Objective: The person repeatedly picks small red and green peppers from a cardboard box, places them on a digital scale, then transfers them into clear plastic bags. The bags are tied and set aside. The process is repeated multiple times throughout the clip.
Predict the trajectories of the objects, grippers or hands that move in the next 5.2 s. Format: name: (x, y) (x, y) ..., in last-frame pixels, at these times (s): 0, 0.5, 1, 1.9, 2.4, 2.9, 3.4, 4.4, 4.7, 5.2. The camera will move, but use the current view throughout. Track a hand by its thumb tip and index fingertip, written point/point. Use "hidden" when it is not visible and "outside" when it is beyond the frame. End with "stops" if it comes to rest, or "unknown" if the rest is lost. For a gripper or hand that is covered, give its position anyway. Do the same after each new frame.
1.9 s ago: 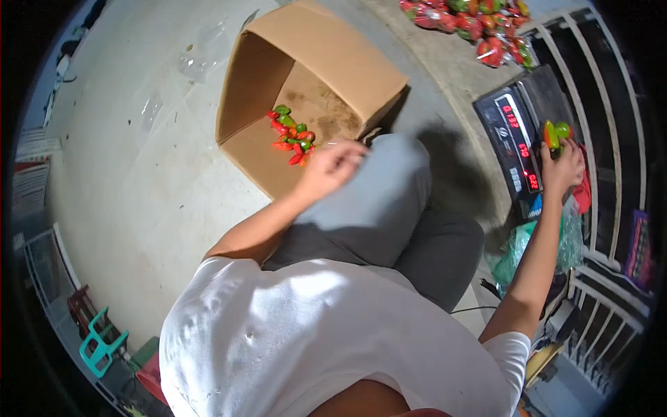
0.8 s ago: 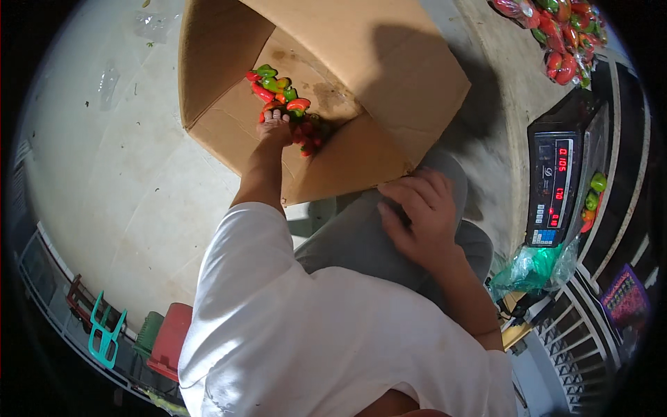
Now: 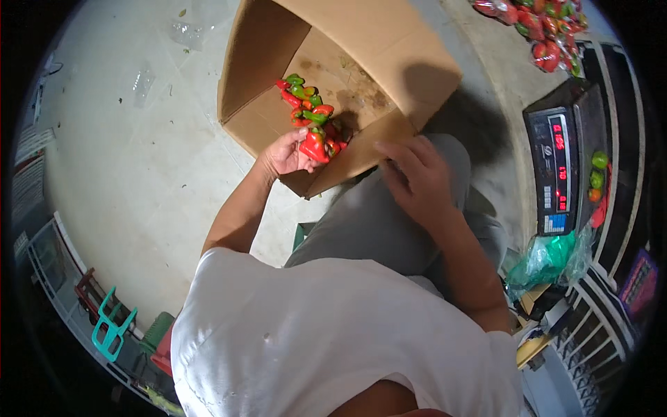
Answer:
long red pepper: (313, 150) (495, 201) (484, 191) (487, 193) (506, 188) (590, 193) (580, 193) (589, 202) stops
red-orange pepper: hidden (578, 185) (586, 194) (585, 191) (569, 209) (574, 214) (552, 207) (475, 185) (346, 154) (288, 116)
left hand: (304, 129)/(322, 142) (503, 187)/(508, 193) (495, 190)/(494, 192) (495, 190)/(498, 189) (506, 178)/(509, 180) (508, 168)/(504, 174) (505, 167)/(505, 174) (499, 164)/(491, 181) (359, 115)/(359, 143) (291, 103)/(291, 99)
right hand: (381, 170)/(382, 145) (578, 192)/(584, 185) (582, 193)/(594, 196) (581, 191)/(594, 195) (582, 224)/(580, 214) (589, 195)/(582, 199) (589, 191)/(581, 203) (526, 211)/(532, 205) (534, 243)/(537, 241) (572, 250)/(567, 248)

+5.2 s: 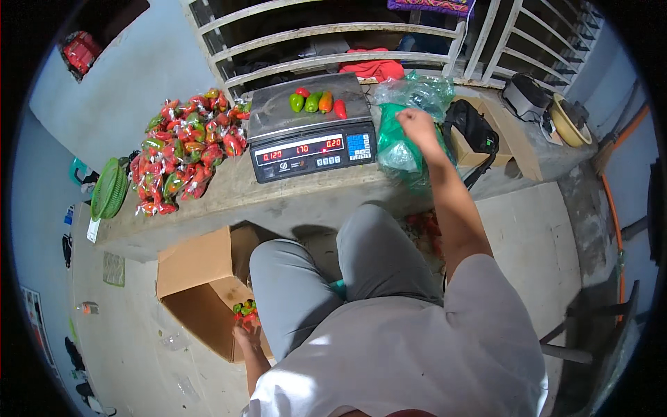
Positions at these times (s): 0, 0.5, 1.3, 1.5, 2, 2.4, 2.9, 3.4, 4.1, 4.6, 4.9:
clear plastic bag: hidden (406, 92) (398, 99) (413, 136) (419, 163) (359, 202) (314, 214) (319, 217) (331, 241) (341, 245) (350, 244)
left hand: (238, 316)/(240, 314) (264, 304)/(247, 291) (385, 123)/(395, 98) (386, 110)/(388, 109) (403, 135)/(395, 115) (311, 164)/(322, 164) (240, 208)/(251, 204) (259, 225)/(259, 214) (343, 224)/(345, 227) (349, 238)/(341, 230) (328, 236)/(336, 239)
right hand: (400, 118)/(403, 122) (411, 100)/(409, 97) (402, 116)/(405, 111) (422, 148)/(422, 142) (432, 161)/(425, 160) (385, 198)/(379, 204) (382, 201)/(376, 201) (384, 191)/(376, 193) (362, 212)/(357, 219) (353, 222)/(355, 224) (370, 208)/(366, 219)

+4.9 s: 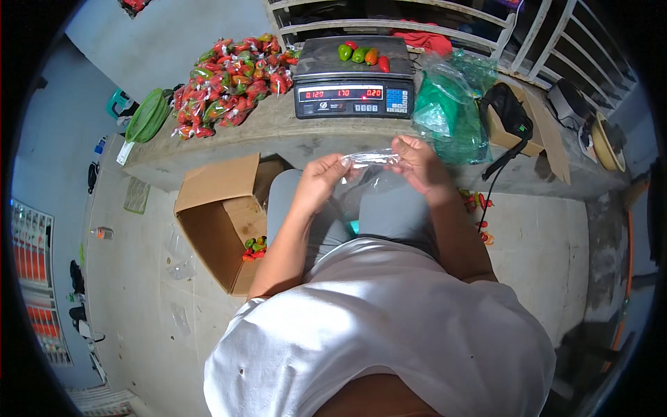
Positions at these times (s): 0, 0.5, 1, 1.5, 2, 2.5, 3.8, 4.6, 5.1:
clear plastic bag: (369, 173) (360, 169) (356, 165) (384, 147) (408, 152) (399, 160) (330, 159) (349, 169) (358, 169)
left hand: (349, 161)/(357, 168) (332, 145)/(341, 161) (344, 151)/(343, 163) (344, 178)/(343, 175) (372, 182)/(374, 181) (331, 147)/(334, 150) (327, 147)/(327, 143) (335, 173)/(335, 168) (345, 175)/(342, 166)
right hand: (393, 140)/(388, 152) (381, 149)/(378, 153) (366, 156)/(366, 163) (425, 113)/(418, 116) (467, 125)/(462, 130) (463, 142)/(466, 138) (340, 144)/(330, 126) (362, 149)/(353, 140) (370, 155)/(364, 137)

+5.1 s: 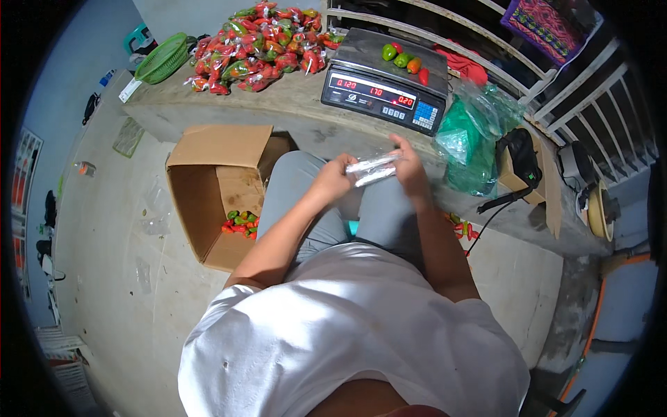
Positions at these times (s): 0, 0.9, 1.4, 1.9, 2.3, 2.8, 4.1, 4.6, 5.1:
clear plastic bag: (372, 171) (365, 142) (363, 151) (349, 176) (315, 198) (319, 191) (314, 79) (293, 66) (376, 111)
long red pepper: (423, 76) (423, 76) (384, 98) (331, 132) hidden hidden hidden hidden hidden
long green pepper: (401, 60) (401, 60) (408, 60) (339, 120) (317, 178) (321, 175) hidden hidden hidden
orange pepper: (414, 66) (414, 66) (374, 82) (323, 108) (315, 169) hidden hidden hidden hidden
left hand: (358, 173)/(357, 163) (343, 152)/(349, 140) (342, 154)/(342, 145) (335, 154)/(335, 140) (297, 186)/(301, 162) (293, 178)/(301, 159) (305, 60)/(318, 43) (270, 50)/(278, 33) (375, 73)/(357, 67)
right hand: (388, 161)/(387, 141) (387, 114)/(391, 102) (398, 64)/(418, 60) (350, 134)/(330, 107) (333, 190)/(307, 169) (334, 183)/(316, 171) (311, 67)/(303, 66) (314, 50)/(309, 46) (395, 58)/(408, 44)

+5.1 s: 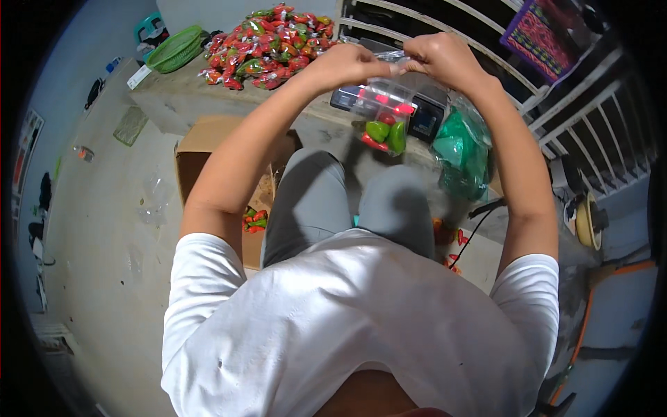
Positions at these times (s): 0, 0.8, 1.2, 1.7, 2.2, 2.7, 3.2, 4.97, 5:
clear plastic bag: (384, 113) (393, 212) (328, 209) (325, 199) (343, 137) (362, 130) (399, 178) (389, 196) (389, 196)
left hand: (386, 80)/(369, 74) (376, 209)/(364, 187) (316, 28)/(315, 20) (296, 202)/(294, 188) (290, 115)/(324, 117) (331, 133)/(330, 121) (370, 183)/(367, 179) (367, 209)/(371, 199) (366, 207)/(370, 197)
right hand: (403, 69)/(415, 57) (495, 148)/(481, 151) (348, 172)/(356, 169) (350, 212)/(343, 190) (353, 70)/(344, 76) (379, 52)/(370, 68) (405, 80)/(398, 85) (434, 120)/(424, 125) (433, 120)/(423, 126)

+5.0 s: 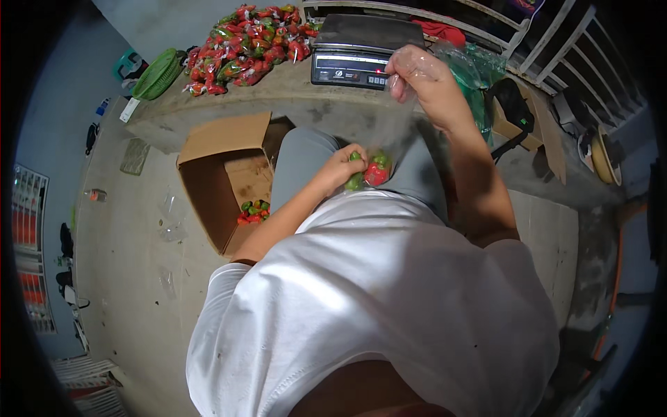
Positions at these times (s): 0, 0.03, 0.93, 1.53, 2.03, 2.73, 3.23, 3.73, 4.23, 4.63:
clear plastic bag: (379, 151) (379, 152) (377, 160) (329, 132) (352, 156) (333, 111) (354, 125) (341, 130) (339, 127) (346, 137)
left hand: (365, 172)/(369, 161) (364, 170)/(367, 159) (398, 196)/(401, 180) (329, 101)/(336, 117) (372, 169)/(362, 171) (318, 79)/(334, 90) (337, 91)/(342, 113) (326, 103)/(332, 125) (324, 102)/(330, 119) (332, 110)/(336, 134)
right hand: (395, 60)/(389, 69) (394, 61)/(388, 71) (318, 45)/(313, 62) (349, 105)/(362, 53) (329, 91)/(336, 95) (352, 76)/(366, 5) (380, 112)/(352, 113) (373, 141)/(352, 117) (367, 144)/(344, 164) (370, 147)/(357, 115)

